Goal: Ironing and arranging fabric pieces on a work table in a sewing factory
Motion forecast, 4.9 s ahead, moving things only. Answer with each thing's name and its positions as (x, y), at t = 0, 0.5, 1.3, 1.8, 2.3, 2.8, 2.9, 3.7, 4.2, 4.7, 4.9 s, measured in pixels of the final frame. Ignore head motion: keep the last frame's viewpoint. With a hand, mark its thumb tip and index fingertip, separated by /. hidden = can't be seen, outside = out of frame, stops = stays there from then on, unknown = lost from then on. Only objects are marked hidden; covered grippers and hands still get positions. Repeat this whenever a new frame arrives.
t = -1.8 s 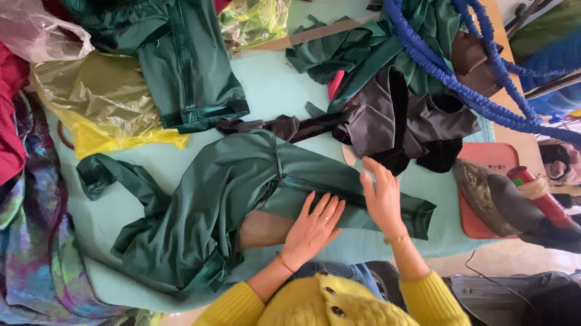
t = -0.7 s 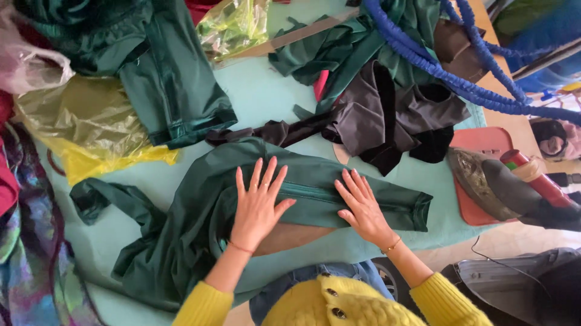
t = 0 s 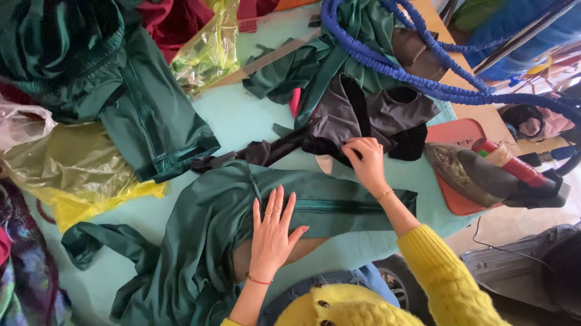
black velvet pressing cloth: (343, 122) (431, 170) (508, 322) (429, 288) (319, 244) (303, 267) (307, 256) (313, 202) (314, 203) (312, 204) (303, 202)
left hand: (308, 226)/(294, 194) (312, 218)/(293, 188) (371, 257)/(379, 252) (285, 262)/(286, 247) (258, 245)/(246, 261) (238, 266)/(220, 284) (235, 241)/(219, 255) (257, 266)/(237, 262) (309, 238)/(288, 203) (360, 239)/(345, 205) (352, 236)/(342, 205)
right hand: (346, 149)/(346, 151) (489, 139)/(477, 144) outside unknown

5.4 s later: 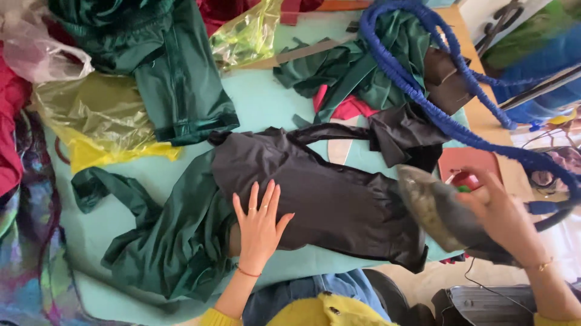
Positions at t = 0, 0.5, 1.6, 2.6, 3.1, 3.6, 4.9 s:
black velvet pressing cloth: (313, 199) (313, 199) (313, 199) (313, 199) (313, 199) (316, 200) (446, 153)
steam iron with red handle: (463, 213) (333, 205) (329, 207) (358, 215) (464, 211) (498, 199) (511, 204)
left hand: (293, 214)/(278, 187) (250, 198)/(246, 181) (230, 194)/(242, 180) (223, 190)/(240, 178) (233, 188)/(244, 179) (223, 188)/(220, 186) (303, 182)/(302, 170)
right hand: (457, 197)/(465, 172) (302, 202)/(317, 185) (299, 207)/(315, 187) (335, 217)/(350, 196) (459, 191)/(456, 181) (500, 167)/(504, 165) (490, 101)/(504, 87)

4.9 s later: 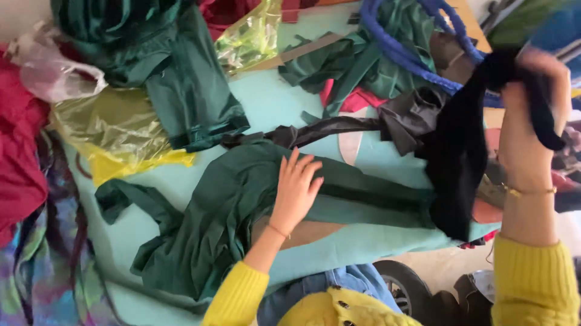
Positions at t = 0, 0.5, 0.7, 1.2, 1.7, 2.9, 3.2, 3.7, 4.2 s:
dark green long-sleeved top: (243, 199) (249, 192) (244, 196) (243, 202) (226, 223) (220, 222) (226, 218) stops
black velvet pressing cloth: (463, 140) (438, 132) stops
left hand: (322, 179)/(320, 168) (317, 172)/(314, 158) (303, 171)/(299, 164) (298, 171)/(292, 173) (271, 209)/(258, 202) (230, 187)/(214, 187) (252, 185)/(241, 167) (256, 191)/(251, 170) (332, 219)/(319, 187)
right hand: (509, 85)/(523, 70) (431, 210)/(436, 204) (433, 211)/(434, 207) (457, 204)/(458, 206) (522, 204)/(517, 205) (372, 173)/(373, 175) (375, 167)/(372, 166) (364, 171)/(366, 175) (392, 151)/(391, 147)

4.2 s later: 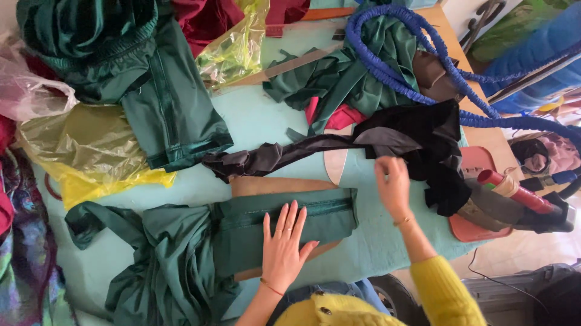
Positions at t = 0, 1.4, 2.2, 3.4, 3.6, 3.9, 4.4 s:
dark green long-sleeved top: (209, 246) (183, 269) stops
black velvet pressing cloth: (422, 145) (400, 222) (325, 224) (327, 222) (312, 230) stops
steam iron with red handle: (513, 204) (513, 204) (513, 204) (489, 202) (449, 208) (353, 226) (311, 230)
left hand: (319, 240)/(305, 208) (383, 278)/(393, 271) (249, 242)/(237, 224) (300, 242)/(289, 213) (277, 244)/(263, 217) (267, 242)/(249, 218) (251, 240)/(231, 221)
right hand: (378, 167)/(377, 163) (449, 250)/(427, 222) (346, 172)/(342, 162) (474, 194)/(490, 166) (448, 197)/(449, 189) (335, 231)/(352, 215) (287, 228)/(304, 214)

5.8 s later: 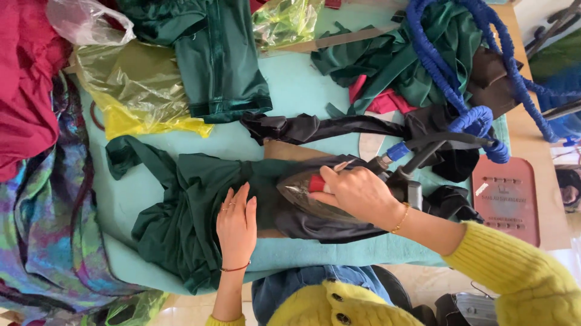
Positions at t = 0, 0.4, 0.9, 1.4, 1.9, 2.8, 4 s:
dark green long-sleeved top: (204, 206) (204, 206) (204, 206) (204, 206) (204, 206) (230, 203) (235, 200)
black velvet pressing cloth: (331, 206) (331, 206) (331, 206) (331, 206) (401, 208) (406, 212) (412, 210)
steam iron with red handle: (345, 192) (385, 199) (445, 211) (532, 209) stops
left hand: (253, 200)/(248, 184) (261, 200)/(256, 186) (282, 192)/(276, 181) (281, 187)/(278, 190) (416, 264)/(410, 261) (332, 199)/(329, 179) (340, 201)/(340, 177)
right hand: (313, 197)/(333, 183) (361, 200)/(380, 188) (433, 204)/(443, 191) (536, 184)/(545, 188) (405, 249)/(395, 239) (402, 231)/(394, 215) (378, 184)/(378, 179)

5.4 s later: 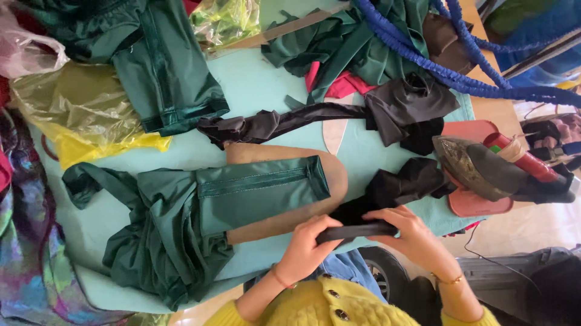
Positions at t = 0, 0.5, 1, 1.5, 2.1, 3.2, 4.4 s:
black velvet pressing cloth: (377, 206) (335, 187) (333, 186) (315, 195) stops
steam iron with red handle: (497, 170) (497, 170) (494, 167) (471, 171) (340, 177) (336, 177) (421, 179)
left hand: (339, 237)/(341, 233) (279, 203)/(265, 180) (340, 203)/(333, 170) (289, 209)/(269, 184) (261, 203)/(246, 183) (249, 199)/(241, 186) (261, 198)/(249, 196)
right hand: (371, 238)/(368, 220) (355, 139)/(358, 121) (465, 157)/(495, 121) (461, 162)/(484, 143) (324, 183)/(336, 162) (316, 182)/(330, 164) (402, 174)/(415, 158)

